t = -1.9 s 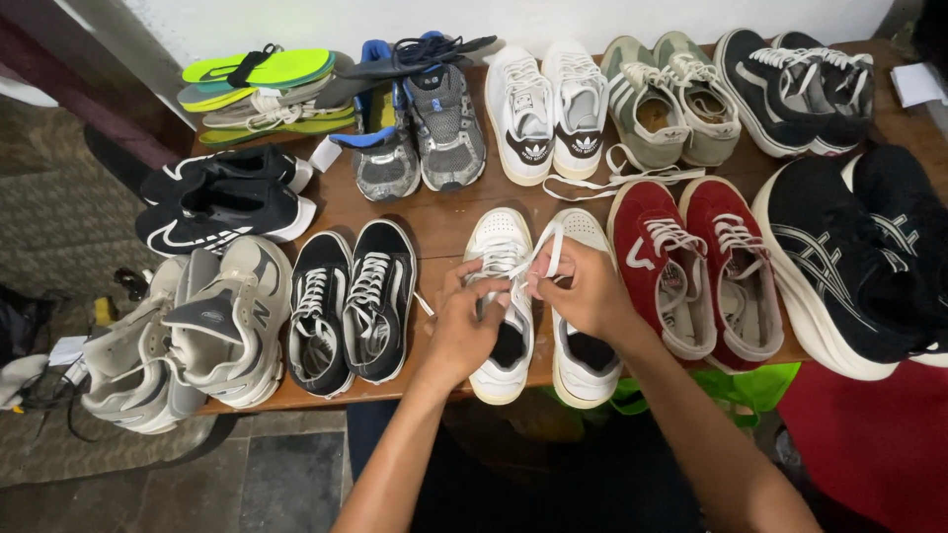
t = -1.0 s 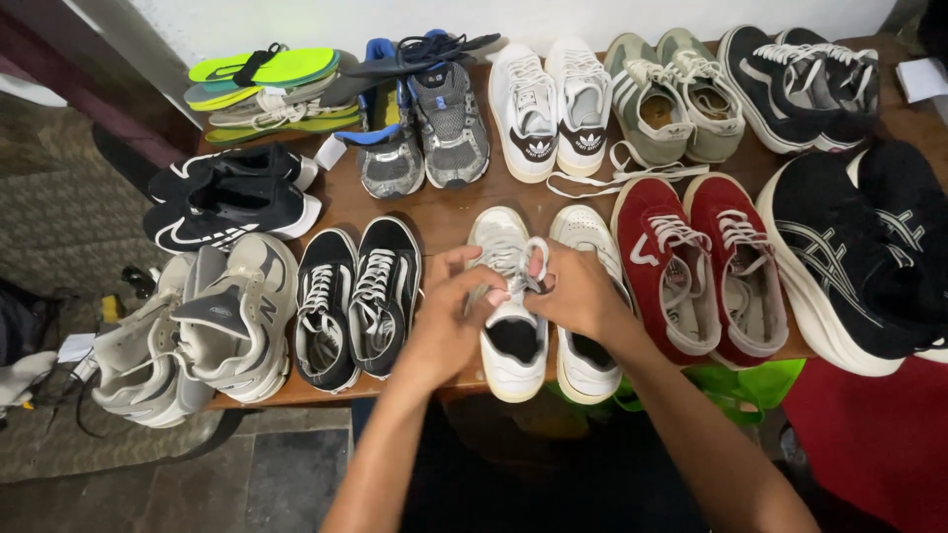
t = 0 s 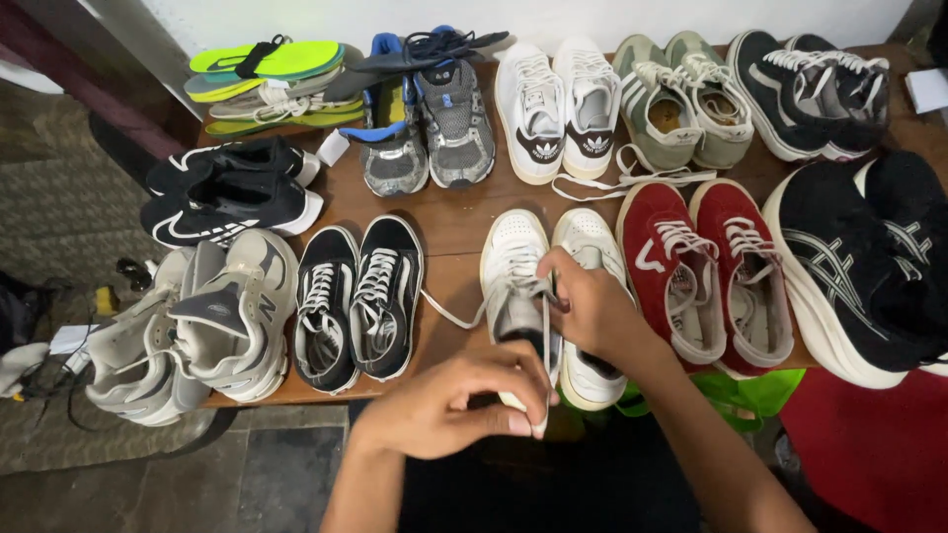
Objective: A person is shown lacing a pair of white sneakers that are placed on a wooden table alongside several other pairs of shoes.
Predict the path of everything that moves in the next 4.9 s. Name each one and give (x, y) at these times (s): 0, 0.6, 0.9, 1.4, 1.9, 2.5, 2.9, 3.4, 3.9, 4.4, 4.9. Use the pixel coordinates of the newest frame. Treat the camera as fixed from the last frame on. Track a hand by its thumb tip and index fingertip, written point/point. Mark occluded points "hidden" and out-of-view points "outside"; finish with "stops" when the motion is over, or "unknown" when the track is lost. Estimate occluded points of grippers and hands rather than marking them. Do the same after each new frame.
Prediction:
white sneaker: (518, 299) (508, 315) stops
white shoelace: (530, 289) (517, 293) (524, 292) (496, 284) (500, 271) (488, 281) (489, 281) (488, 277) (494, 271) (522, 302) (523, 308)
left hand: (538, 428)/(542, 430) (471, 310)/(487, 329) (492, 292)/(482, 303) (477, 277)/(487, 305) (463, 304)/(475, 301) (486, 300)/(481, 293) (489, 304)/(484, 298) (492, 298)/(490, 304) (488, 308)/(472, 302) (485, 314)/(488, 293) (496, 301)/(514, 277)
right hand: (525, 308)/(544, 282) (551, 293)/(554, 314) (646, 272)/(647, 240) (502, 298)/(512, 298) (536, 245)/(526, 233) (507, 309)/(507, 301) (508, 310)/(507, 302) (519, 300)/(508, 305) (512, 300)/(520, 302) (621, 312)/(625, 328) (621, 336)/(609, 367)

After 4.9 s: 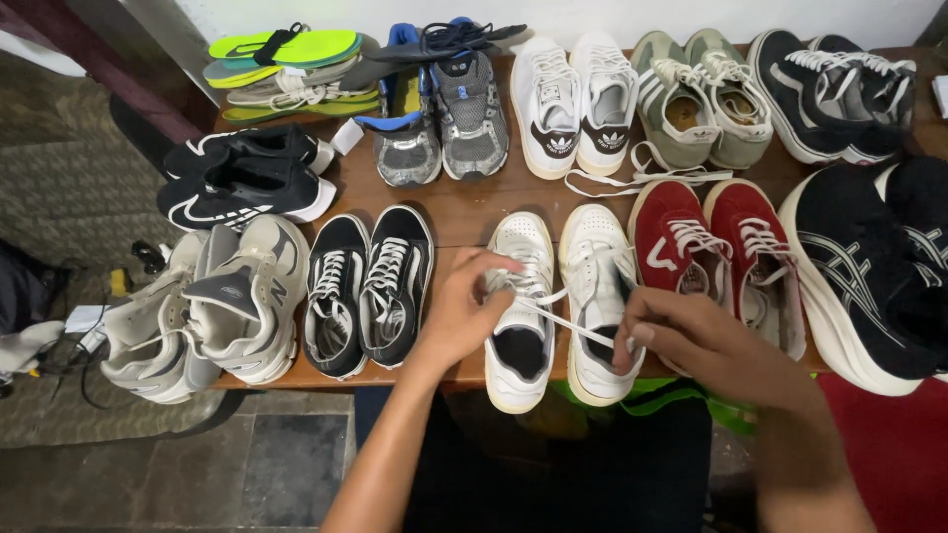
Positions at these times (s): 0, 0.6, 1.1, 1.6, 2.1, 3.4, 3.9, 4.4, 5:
white shoelace: (533, 299) (522, 293) (530, 275) (537, 283) (538, 282) (527, 290) (536, 284) (513, 276) (508, 285)
left hand: (506, 293)/(524, 270) (442, 255)/(436, 273) (546, 315)/(531, 313) (535, 314)/(535, 300) (537, 326)/(534, 309) (515, 374)/(522, 377) (491, 277)/(490, 291) (500, 282)/(483, 294) (482, 295)/(495, 292)
right hand: (632, 330)/(618, 361) (593, 312)/(604, 320) (590, 271)/(581, 275) (554, 296)/(554, 285) (558, 296)/(560, 285) (541, 321)/(557, 294) (603, 249)/(597, 227) (510, 305)/(516, 295) (537, 270)/(543, 293)

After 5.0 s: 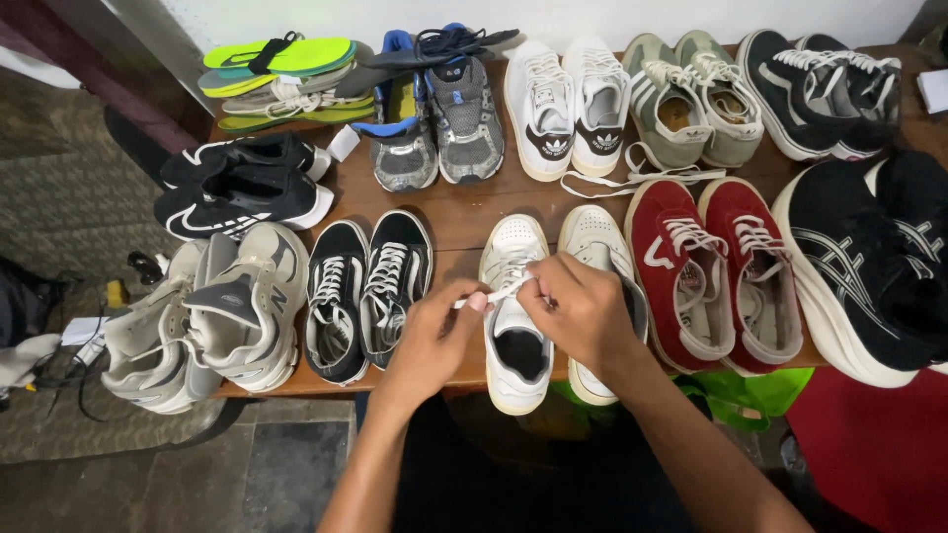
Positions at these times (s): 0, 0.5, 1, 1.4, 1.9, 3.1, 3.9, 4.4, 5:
white sneaker: (517, 314) (517, 314) (517, 314) (517, 314) (515, 313) (512, 314) (519, 309) (518, 309) (508, 256)
white shoelace: (508, 287) (512, 278) (513, 279) (505, 275) (503, 276) (504, 285) (527, 289) (525, 280) (505, 238)
left hand: (483, 298)/(496, 295) (509, 296)/(522, 290) (476, 311)/(489, 303) (494, 305)/(492, 299) (495, 303)/(488, 299) (495, 320)/(487, 303) (521, 319)/(518, 312) (501, 337)/(508, 305) (482, 294)/(493, 261)
right hand: (536, 271)/(543, 294) (514, 282)/(523, 300) (557, 252)/(557, 272) (534, 296)/(520, 274) (511, 312)/(512, 309) (531, 324)/(540, 333) (548, 339)/(545, 295) (535, 365)/(540, 363) (508, 313)/(507, 330)

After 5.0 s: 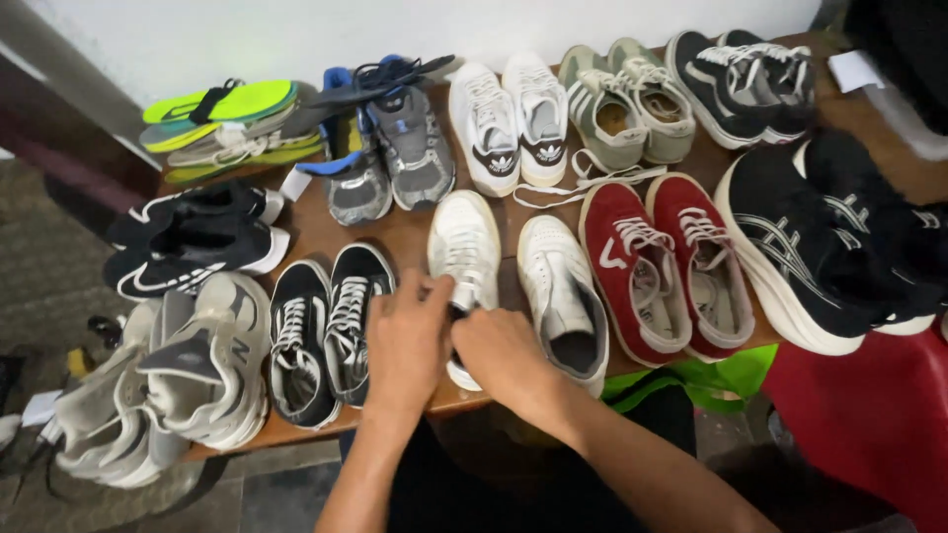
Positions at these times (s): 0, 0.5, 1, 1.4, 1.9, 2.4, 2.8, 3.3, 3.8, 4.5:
white sneaker: (464, 281) (450, 311) (442, 309) (448, 295) (432, 296) stops
white sneaker: (563, 305) (563, 305) (541, 302) (515, 285) (513, 287) (506, 295) stops
white shoelace: (464, 262) (448, 278) (435, 276) (445, 270) (428, 270) stops
white shoelace: (582, 185) (582, 185) (582, 185) (582, 185) (558, 198) (560, 197) (513, 357) (464, 264) (437, 229) (352, 178)
left hand: (443, 322)/(449, 289) (428, 309)/(433, 299) (410, 308)/(412, 295) (445, 322)/(449, 291) (535, 367)/(518, 365) (522, 382)/(496, 364) (542, 376)/(511, 294) (293, 266)/(313, 316) (64, 278)/(105, 330) (159, 189)/(59, 138)
right hand: (473, 337)/(474, 354) (588, 310)/(617, 270) (568, 283)/(563, 296) (536, 265)/(533, 282) (582, 200)/(587, 189) (567, 182)/(570, 189) (516, 352)/(523, 364) (615, 241)/(612, 274) (771, 136)/(757, 175) (542, 197)/(530, 222)

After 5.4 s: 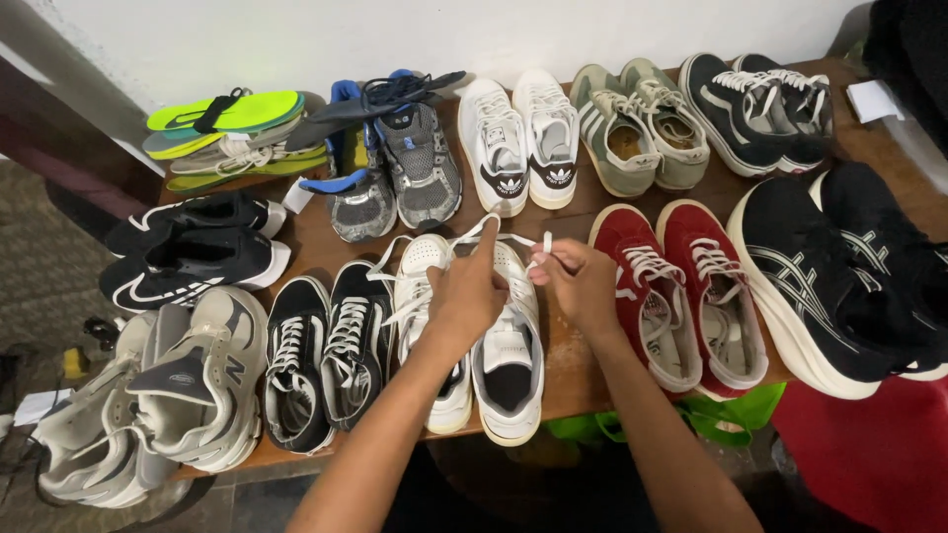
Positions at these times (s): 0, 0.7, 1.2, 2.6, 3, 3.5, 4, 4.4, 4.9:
white sneaker: (507, 341) (505, 342) (506, 342) (507, 355) (508, 357) (522, 374) (533, 370) (532, 371) (527, 376)
white shoelace: (474, 234) (470, 235) (473, 227) (490, 256) (501, 257) (495, 265) (483, 304) (465, 328) (482, 246)
left hand: (499, 297)/(493, 222) (499, 300)/(480, 231) (501, 295)/(481, 227) (513, 308)/(503, 290) (504, 313)/(503, 297) (516, 330)/(511, 318) (496, 405)/(509, 391) (491, 386)/(493, 369) (431, 332)/(459, 313)
right hand: (541, 257)/(532, 246) (530, 279)/(534, 265) (512, 292)/(521, 272) (522, 306)/(540, 281) (506, 331)/(517, 292) (543, 324)/(530, 287) (564, 322)/(549, 295) (540, 292)/(546, 285) (527, 242)/(521, 249)

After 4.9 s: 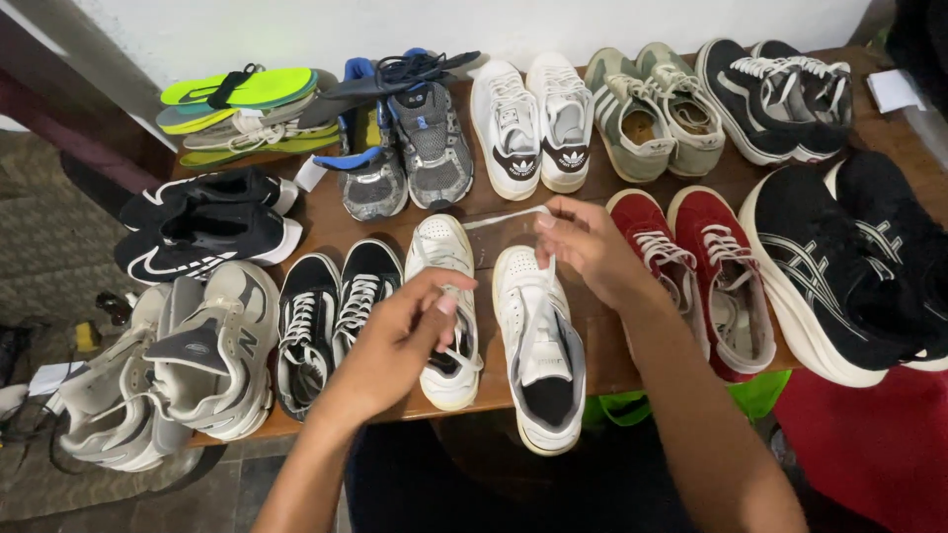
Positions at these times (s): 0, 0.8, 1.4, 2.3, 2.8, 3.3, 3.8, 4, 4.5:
white shoelace: (496, 222) (551, 256) (570, 212) (554, 256) (563, 256) (566, 254) stops
left hand: (444, 305)/(472, 288) (418, 264)/(426, 219) (362, 337)/(366, 363) (507, 290)/(493, 208) (519, 280)/(509, 249) (515, 283)/(505, 257) (511, 287)/(502, 271) (512, 288)/(515, 262) (527, 316)/(516, 301)
right hand: (540, 221)/(533, 229) (625, 204)/(603, 173) (780, 89)/(790, 121) (569, 337)/(572, 331) (571, 339)/(570, 323) (548, 309)/(542, 303) (532, 312)/(530, 302) stops

